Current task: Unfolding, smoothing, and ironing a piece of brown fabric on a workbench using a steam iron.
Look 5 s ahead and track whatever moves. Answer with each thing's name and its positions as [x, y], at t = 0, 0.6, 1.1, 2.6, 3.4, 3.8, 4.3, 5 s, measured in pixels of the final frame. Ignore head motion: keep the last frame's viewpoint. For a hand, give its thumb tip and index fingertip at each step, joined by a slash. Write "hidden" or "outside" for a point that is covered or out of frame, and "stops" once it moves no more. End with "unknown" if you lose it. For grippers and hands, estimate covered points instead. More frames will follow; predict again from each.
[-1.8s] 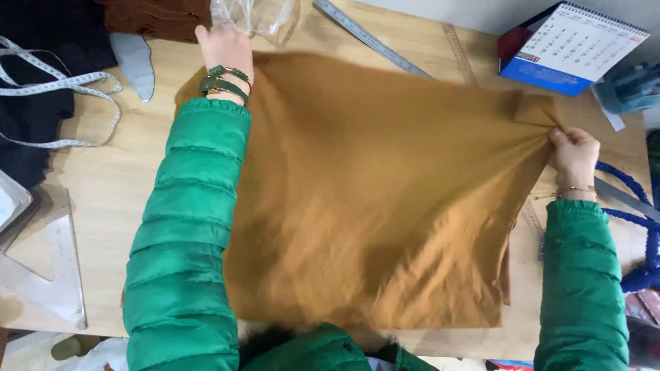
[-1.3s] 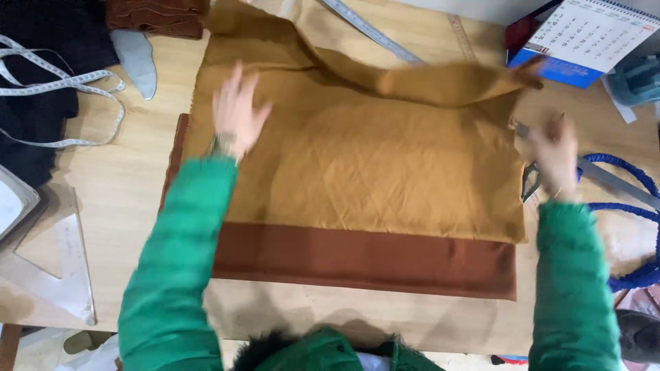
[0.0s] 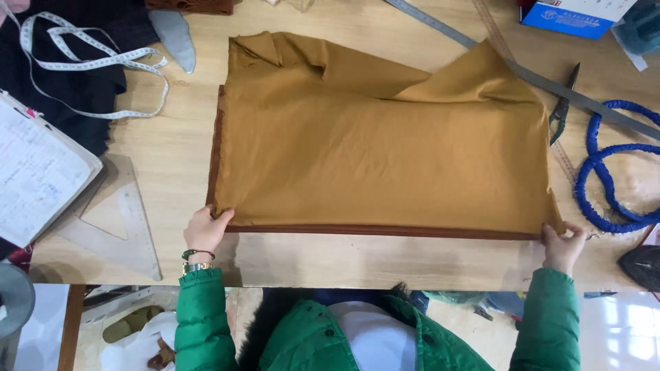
mustard-brown fabric: [382, 144] [381, 142] [400, 45] [376, 123] stops
steam iron with blue hose: [642, 268] [642, 268] [642, 268] outside [495, 210] [333, 189] [304, 123] [296, 188]
left hand: [232, 208]/[223, 221] [223, 189]/[218, 186] [143, 29]/[123, 21] [418, 244]/[410, 221] [299, 233]/[278, 216] [269, 231]/[251, 215] [266, 233]/[250, 216] [262, 234]/[240, 219]
right hand: [546, 223]/[569, 224] [557, 216]/[573, 210] outside outside [495, 206]/[505, 170] [303, 197]/[309, 172] [262, 114]/[286, 91] [252, 202]/[270, 178]

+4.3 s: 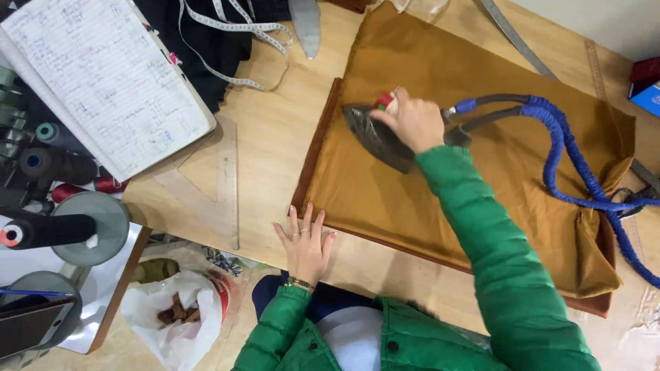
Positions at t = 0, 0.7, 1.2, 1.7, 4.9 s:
steam iron with blue hose: [397, 136] [377, 197] [375, 192] [388, 141] hidden
left hand: [335, 233]/[323, 212] [332, 233]/[314, 213] [333, 234]/[317, 216] [329, 233]/[315, 219] [473, 288]/[473, 258]
right hand: [371, 119]/[399, 103] [344, 203]/[365, 184] [343, 194]/[366, 176] [364, 117]/[394, 112] [655, 370]/outside

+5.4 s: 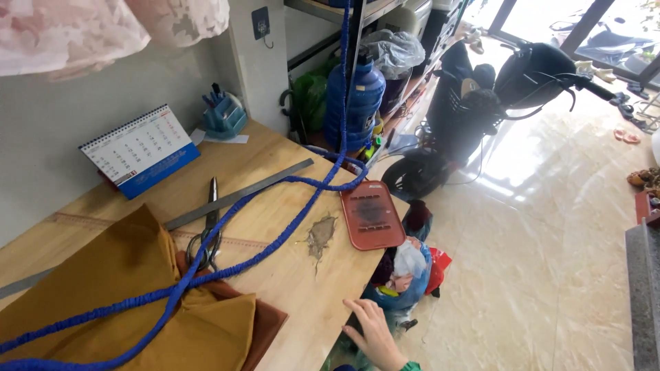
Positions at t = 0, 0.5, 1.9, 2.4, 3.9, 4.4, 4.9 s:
right hand: [343, 324]/[345, 302] [279, 349]/[273, 323] outside outside outside outside outside

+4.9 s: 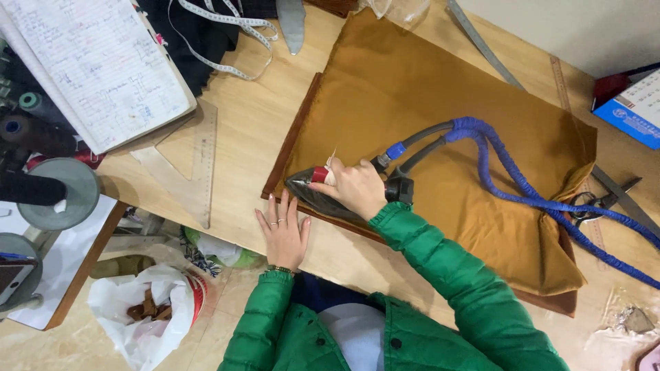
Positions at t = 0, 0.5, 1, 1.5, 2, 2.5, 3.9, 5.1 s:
mustard-brown fabric: [438, 155] [438, 155] [438, 155] [438, 155] [438, 155] [438, 155] [438, 148] [381, 142]
steam iron with blue hose: [345, 190] [359, 142] [381, 181] [488, 237] [505, 190] [497, 213] [465, 219] [641, 360]
left hand: [310, 217]/[295, 198] [313, 220]/[302, 202] [312, 219]/[300, 201] [384, 240]/[379, 217] [433, 266]/[433, 239] [429, 259]/[422, 240] [300, 152]/[291, 142] [230, 121]/[220, 126]
right hand: [311, 189]/[335, 172] [332, 124]/[358, 112] [355, 169]/[377, 156] [467, 232]/[487, 216] [486, 176]/[509, 168] [475, 208]/[495, 195] [441, 212]/[465, 201] [659, 331]/outside

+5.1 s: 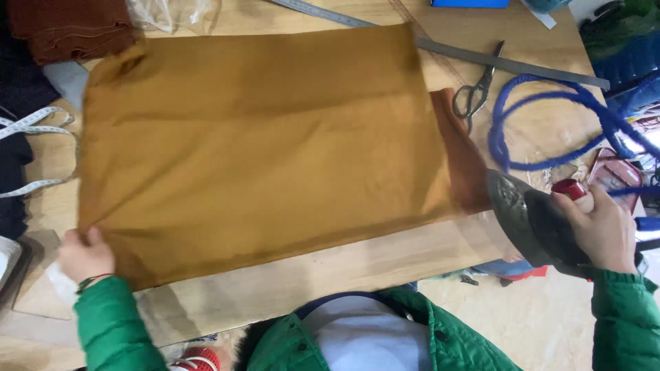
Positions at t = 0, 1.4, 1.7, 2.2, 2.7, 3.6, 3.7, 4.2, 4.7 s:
steam iron with blue hose: [557, 227] [378, 123] [396, 173] [410, 137] [394, 148] [354, 172] [360, 192] [365, 194] [418, 200]
left hand: [91, 226]/[84, 237] [377, 248]/[375, 227] [390, 251]/[390, 232] [403, 247]/[398, 229] [395, 248]/[390, 228] [369, 263]/[366, 245] [367, 267]/[367, 250] [359, 275]/[358, 256] [372, 258]/[367, 240]
right hand: [558, 195]/[584, 205] [350, 114]/[369, 97] [372, 177]/[387, 155] [386, 135]/[408, 115] [372, 150]/[379, 119] [328, 183]/[342, 156] [337, 208]/[350, 179] [344, 214]/[358, 185] [396, 210]/[416, 190]

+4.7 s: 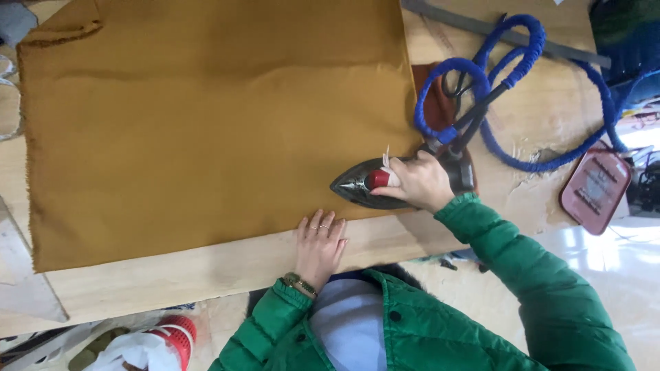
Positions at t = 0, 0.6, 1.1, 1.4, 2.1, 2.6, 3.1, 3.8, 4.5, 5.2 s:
steam iron with blue hose: [397, 182] [395, 82] [383, 155] [352, 161] [327, 185] [327, 127] [359, 188] [381, 135] [362, 144] [322, 165]
left hand: [346, 240]/[343, 221] [354, 234]/[346, 214] [349, 233]/[343, 215] [334, 231]/[330, 215] [299, 235]/[296, 222] [293, 232]/[287, 220] [302, 223]/[297, 211] [318, 216]/[309, 204] [301, 224]/[290, 213] [276, 234]/[264, 222]
right hand: [372, 192]/[396, 171] [368, 56]/[391, 46] [355, 166]/[375, 142] [325, 168]/[340, 141] [298, 199]/[316, 172] [295, 123]/[320, 97] [332, 204]/[356, 179] [356, 139]/[377, 114] [334, 145]/[358, 123] [291, 175]/[310, 144]

